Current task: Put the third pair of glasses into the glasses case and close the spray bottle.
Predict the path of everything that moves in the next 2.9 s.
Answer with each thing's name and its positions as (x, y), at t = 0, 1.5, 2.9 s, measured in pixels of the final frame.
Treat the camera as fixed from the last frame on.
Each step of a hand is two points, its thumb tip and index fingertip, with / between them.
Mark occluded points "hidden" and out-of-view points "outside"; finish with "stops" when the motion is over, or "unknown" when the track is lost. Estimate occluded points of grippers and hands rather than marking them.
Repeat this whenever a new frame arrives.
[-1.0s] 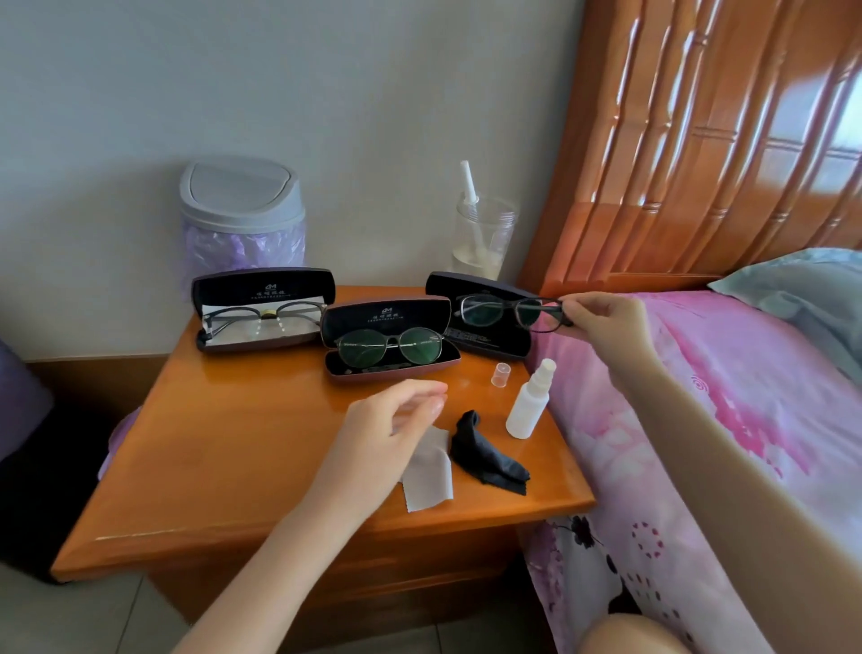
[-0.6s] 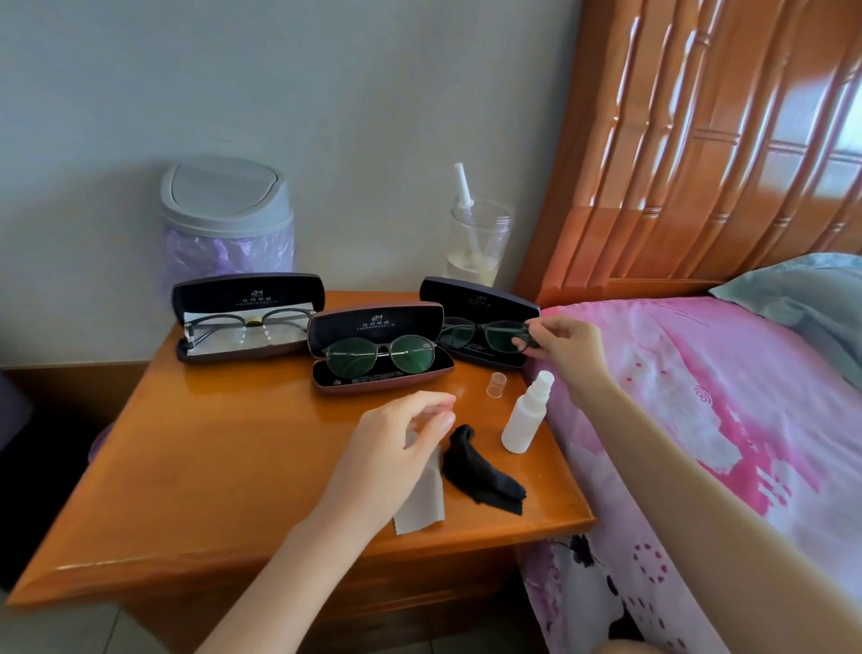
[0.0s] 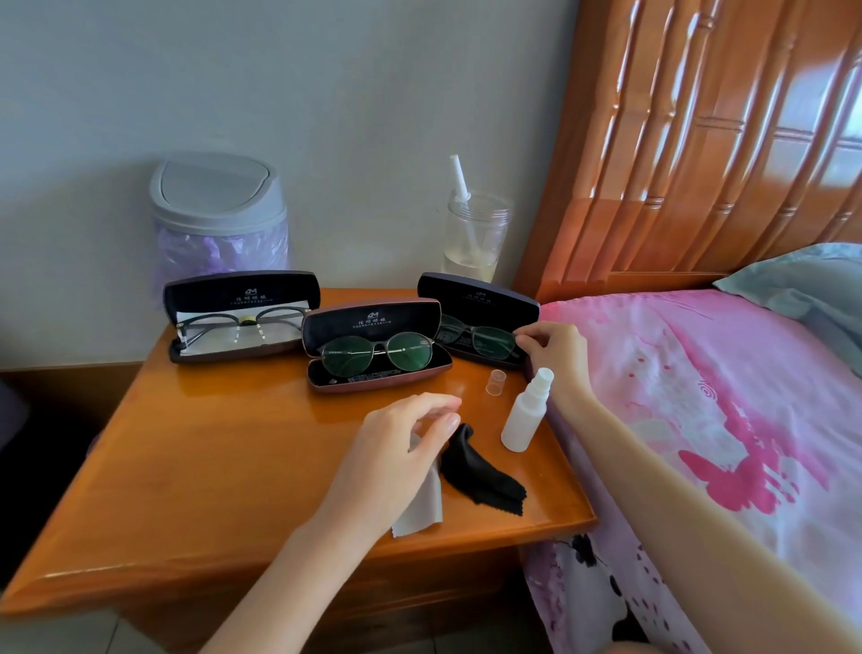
small clear bottle cap: (496, 383) (513, 346) (489, 380)
small white spray bottle: (527, 413) (483, 411) (480, 415)
left hand: (457, 415)/(468, 389) (503, 430)/(500, 390) (500, 422)/(489, 383)
right hand: (525, 336)/(518, 327) (519, 344)/(512, 327) (495, 383)/(482, 365)

